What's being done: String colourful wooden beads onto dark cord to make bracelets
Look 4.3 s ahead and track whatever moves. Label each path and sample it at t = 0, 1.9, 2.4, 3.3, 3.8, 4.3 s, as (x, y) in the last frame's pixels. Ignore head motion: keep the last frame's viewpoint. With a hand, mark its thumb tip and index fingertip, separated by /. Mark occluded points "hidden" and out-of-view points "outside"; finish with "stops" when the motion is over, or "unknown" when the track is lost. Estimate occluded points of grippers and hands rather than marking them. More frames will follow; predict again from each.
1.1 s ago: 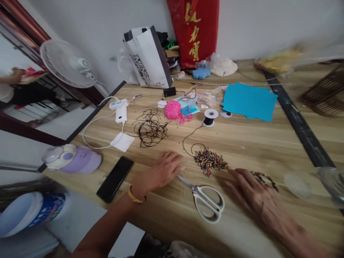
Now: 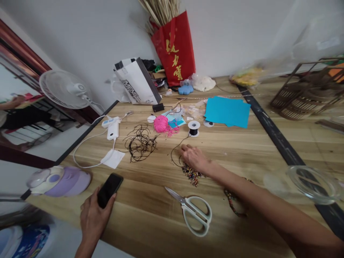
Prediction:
black smartphone: (109, 190) hidden hidden (96, 201) stops
dark beading cord: (172, 153) (168, 156) (169, 155) (166, 158) (162, 162) (165, 158)
right hand: (186, 155)/(183, 157) (202, 168)/(200, 167) (202, 168)/(199, 167) (198, 175)/(197, 176) (196, 183)/(192, 180) (211, 171)/(210, 169)

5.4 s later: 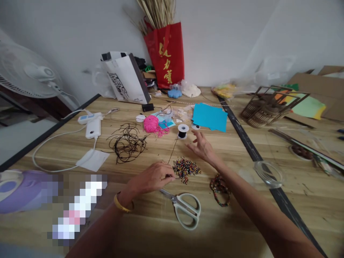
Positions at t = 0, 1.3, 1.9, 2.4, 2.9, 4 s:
dark beading cord: (170, 159) (171, 177) (181, 183) (190, 192) (186, 186) (177, 158)
left hand: (175, 178)/(173, 183) (166, 227)/(166, 231) (187, 242)/(180, 247) outside (191, 238)/(187, 245) (180, 183)/(182, 187)
right hand: (186, 144)/(190, 132) (184, 137)/(181, 122) (178, 136)/(178, 129) (176, 135)/(178, 127) (184, 129)/(175, 122) (196, 167)/(188, 170)

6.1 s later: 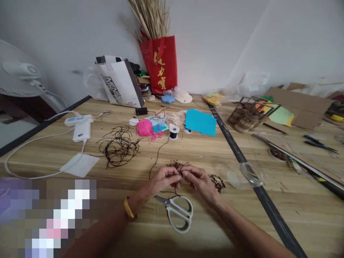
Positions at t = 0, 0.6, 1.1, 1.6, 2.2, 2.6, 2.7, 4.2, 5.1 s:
left hand: (185, 178)/(180, 182) (182, 182)/(183, 184) (174, 183)/(176, 187) (175, 184)/(176, 187) (176, 182)/(176, 180) (178, 181)/(176, 179) (178, 181)/(176, 179) (179, 184)/(178, 182) (180, 185)/(177, 182)
right hand: (183, 172)/(179, 174) (185, 175)/(185, 178) (186, 176)/(184, 178) (185, 178)/(183, 180) (183, 180)/(183, 184) (183, 181)/(183, 186) (183, 182)/(182, 186) (182, 184)/(180, 187) (182, 184)/(181, 188)

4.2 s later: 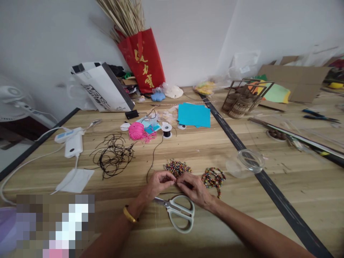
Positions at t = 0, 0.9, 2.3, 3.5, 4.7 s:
left hand: (177, 184)/(175, 182) (177, 186)/(174, 182) (178, 186)/(173, 184) (177, 184)/(175, 185) (185, 188)/(185, 190)
right hand: (178, 184)/(177, 188) (179, 184)/(178, 189) (177, 187)/(175, 184) (177, 188)/(178, 187) (183, 180)/(183, 180)

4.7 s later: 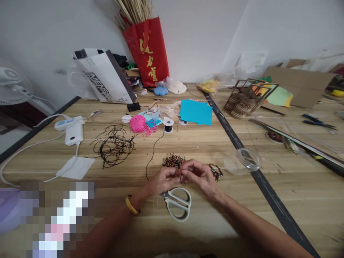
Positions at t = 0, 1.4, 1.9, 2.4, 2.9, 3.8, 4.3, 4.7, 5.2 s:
white-handled scissors: (173, 200) (174, 219) stops
left hand: (184, 180)/(184, 182) (131, 139)/(134, 140) (169, 173)/(171, 171) (171, 178)/(171, 180) (169, 182)/(169, 186) (172, 182)/(170, 183) (176, 178)/(173, 180) stops
right hand: (183, 172)/(183, 172) (181, 222)/(176, 214) (169, 188)/(169, 183) (172, 184)/(172, 186) (173, 183)/(170, 184) (174, 183)/(172, 184) (181, 171)/(179, 172) (193, 163)/(194, 165) (193, 165)/(192, 168)

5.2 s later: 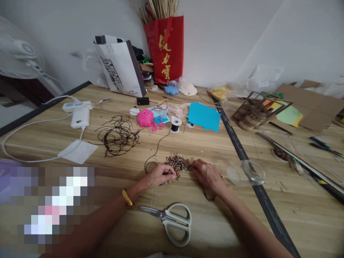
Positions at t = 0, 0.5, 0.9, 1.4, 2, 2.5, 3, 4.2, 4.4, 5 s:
right hand: (195, 168)/(194, 171) (180, 177)/(179, 178) (178, 177)/(177, 178) (178, 176)/(178, 176) (177, 178)/(177, 177) stops

